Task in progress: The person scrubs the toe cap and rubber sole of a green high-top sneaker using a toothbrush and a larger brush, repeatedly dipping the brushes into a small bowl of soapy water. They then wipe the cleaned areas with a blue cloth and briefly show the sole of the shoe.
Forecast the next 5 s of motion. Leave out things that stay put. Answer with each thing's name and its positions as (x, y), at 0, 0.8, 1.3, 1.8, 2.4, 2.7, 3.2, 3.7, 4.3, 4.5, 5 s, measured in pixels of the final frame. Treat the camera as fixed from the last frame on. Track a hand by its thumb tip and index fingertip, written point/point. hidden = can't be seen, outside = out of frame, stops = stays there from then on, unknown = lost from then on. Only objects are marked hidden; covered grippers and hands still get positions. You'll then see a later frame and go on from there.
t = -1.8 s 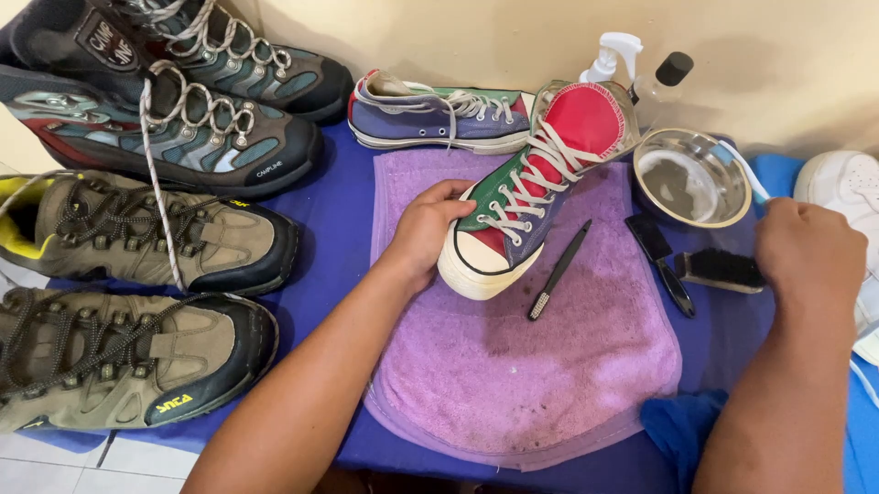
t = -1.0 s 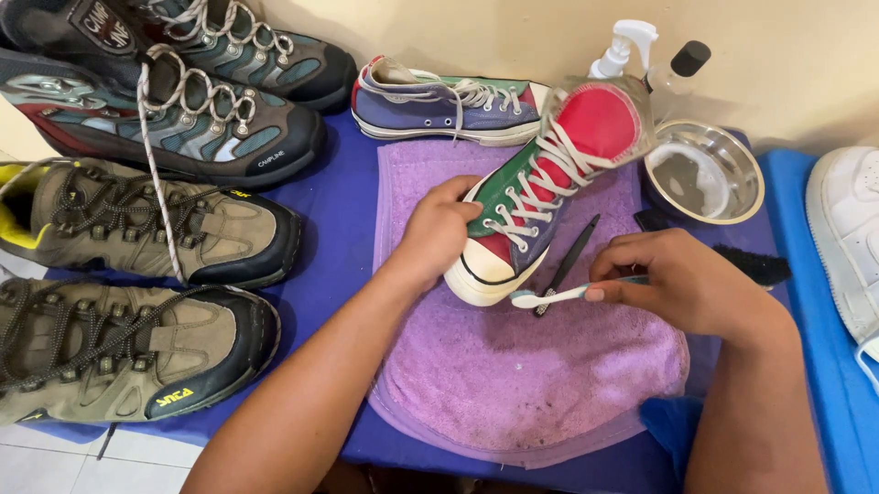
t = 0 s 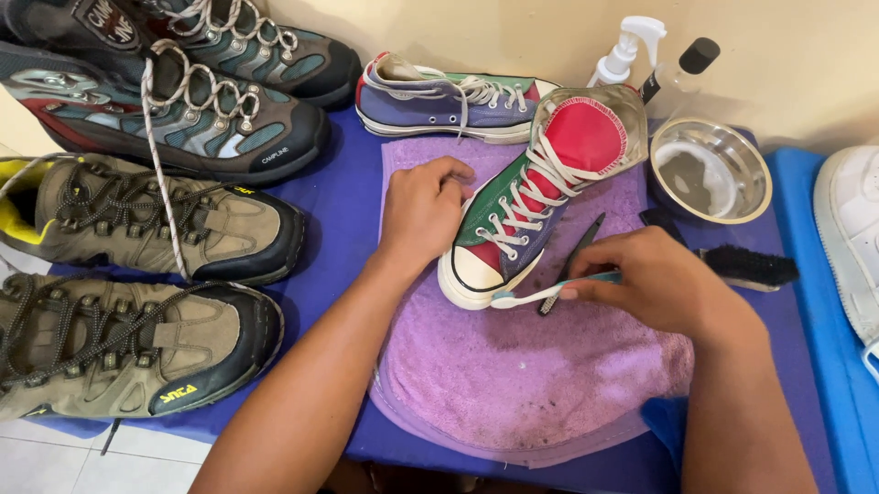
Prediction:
white and teal toothbrush: (560, 290) (540, 290) (551, 329) stops
slim black brush with pale bristles: (575, 252) (575, 252) (575, 252) (570, 283) (533, 285) (515, 290) (522, 297) (522, 299) (506, 303) (503, 298) (524, 300)
right hand: (563, 295)/(575, 291) (539, 293)/(548, 288) (608, 290)/(604, 303) (566, 294)/(574, 288) (542, 289)/(533, 290) (523, 299)/(524, 302) (536, 305)/(530, 305) (538, 306)/(533, 306) (518, 314)/(526, 320) (523, 305)/(529, 312) (565, 305)/(565, 321)

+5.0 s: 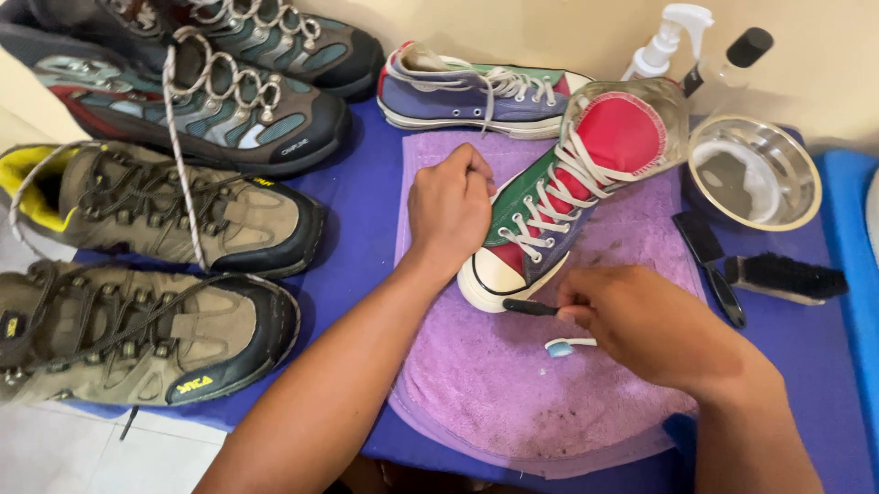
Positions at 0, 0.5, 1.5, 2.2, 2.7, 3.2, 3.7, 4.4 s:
slim black brush with pale bristles: (554, 310) (532, 315) (526, 301) (518, 312) (514, 307) (523, 301) (510, 294) (503, 292)
right hand: (588, 310)/(588, 327) (544, 319)/(559, 328) (538, 300)/(542, 310) (528, 309)/(524, 312) (521, 306)/(535, 307) (535, 296)/(541, 301) (522, 294)/(523, 295) (516, 289)/(525, 294)

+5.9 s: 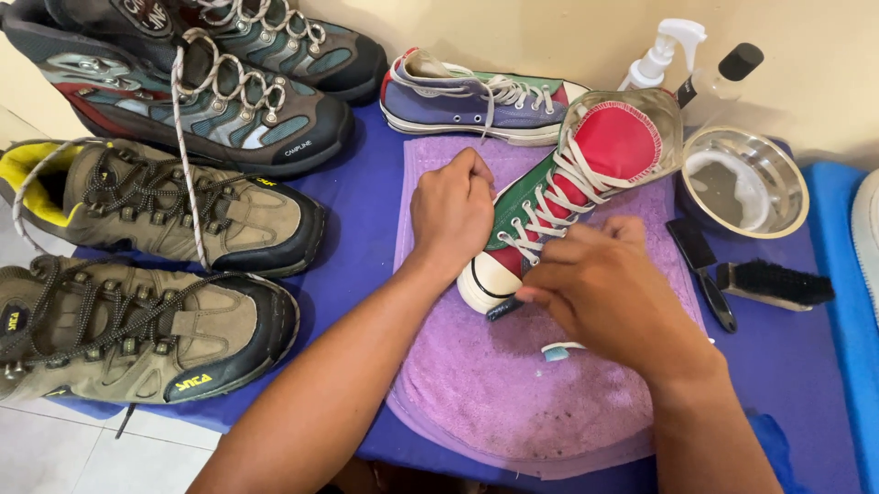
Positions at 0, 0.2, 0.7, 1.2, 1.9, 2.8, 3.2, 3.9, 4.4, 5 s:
slim black brush with pale bristles: (515, 303) (508, 303) (483, 309) (525, 290) (509, 294) (501, 301) (486, 311) (522, 286) (524, 287) (538, 284)
right hand: (522, 289)/(531, 300) (512, 293)/(521, 295) (484, 295)/(505, 301) (526, 280)/(539, 284) (510, 286)/(523, 283) (504, 295)/(526, 290) (486, 296)/(504, 295) (520, 283)/(537, 279) (524, 279)/(541, 275) (537, 278)/(557, 282)

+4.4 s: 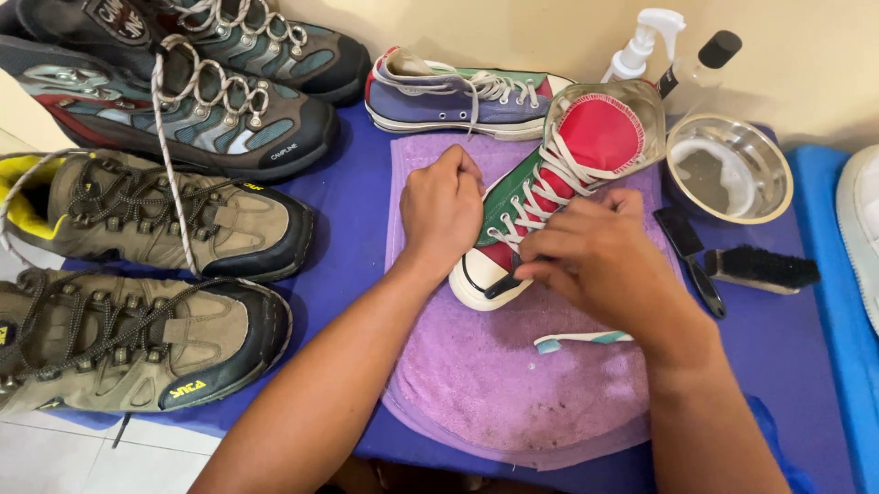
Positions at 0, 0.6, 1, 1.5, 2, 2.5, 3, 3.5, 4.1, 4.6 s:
slim black brush with pale bristles: (514, 280) (527, 277) (638, 279) (649, 301) stops
blue cloth: (764, 432) (764, 432) (764, 432) (764, 432) (725, 459) (480, 306) (528, 304) (573, 367) (534, 325) (707, 430)
right hand: (513, 272)/(529, 268) (526, 271)/(546, 274) (633, 272)/(655, 288) (711, 268)/(713, 237) (714, 460)/(765, 429) (472, 319)/(454, 292) (523, 305)/(534, 295) (559, 342)/(555, 311) (531, 315)/(515, 305) (693, 441)/(689, 395)

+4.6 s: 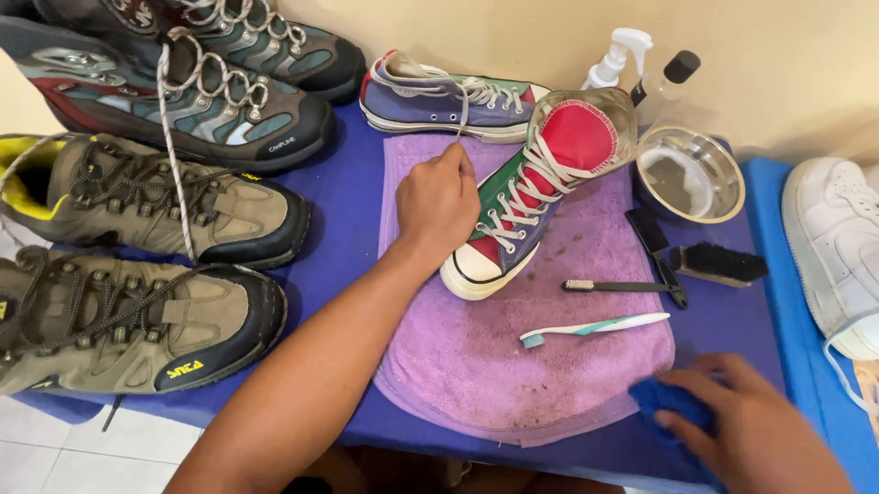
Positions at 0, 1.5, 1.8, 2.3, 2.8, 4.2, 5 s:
green high-top sneaker with red tongue: (534, 193) (548, 208) (498, 128) (459, 101) (469, 102) (476, 125) (491, 137)
slim black brush with pale bristles: (622, 287) (622, 287) (622, 287) (622, 287) (622, 287) (674, 281) (719, 192)
blue cloth: (673, 408) (695, 383) stops
left hand: (460, 171)/(462, 177) (495, 161)/(513, 172) (465, 138)/(456, 116) (458, 128)/(411, 114) (499, 162)/(421, 118) (500, 183)/(478, 148) (500, 190)/(486, 159)
right hand: (661, 421)/(657, 379) (626, 162)/(623, 134) (681, 154)/(622, 134) (653, 161)/(598, 149) (602, 174)/(614, 141) (642, 298)/(655, 289) (714, 211)/(723, 183)

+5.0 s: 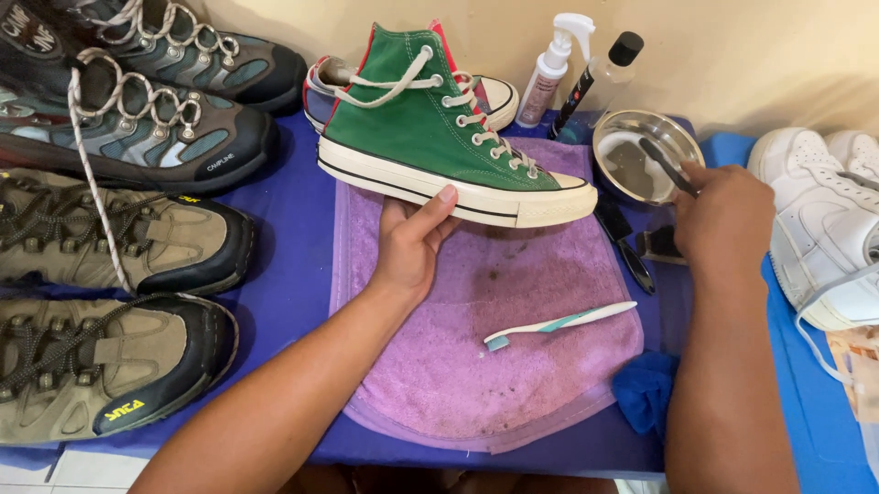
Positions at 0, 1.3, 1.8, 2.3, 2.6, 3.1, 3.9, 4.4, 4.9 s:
green high-top sneaker with red tongue: (437, 140) (457, 160) (440, 146) (434, 138) (431, 138) (430, 137) (422, 136) stops
slim black brush with pale bristles: (679, 177) (694, 155) (694, 148) (697, 150) (685, 163) (638, 196) (567, 204) (590, 190) (593, 179)
left hand: (450, 194)/(436, 162) (449, 203)/(455, 179) (454, 202)/(436, 174) (445, 192)/(426, 161) (446, 192)/(426, 162) (443, 188)/(425, 161) (444, 184)/(420, 155) (439, 182)/(417, 158) (439, 184)/(410, 154)
right hand: (678, 195)/(685, 166) (700, 175)/(696, 158) (714, 174)/(706, 153) (708, 171)/(705, 155) (690, 167)/(683, 161) (634, 186)/(640, 200) (563, 200)/(580, 196) (587, 186)/(602, 188) (589, 171)/(603, 178)

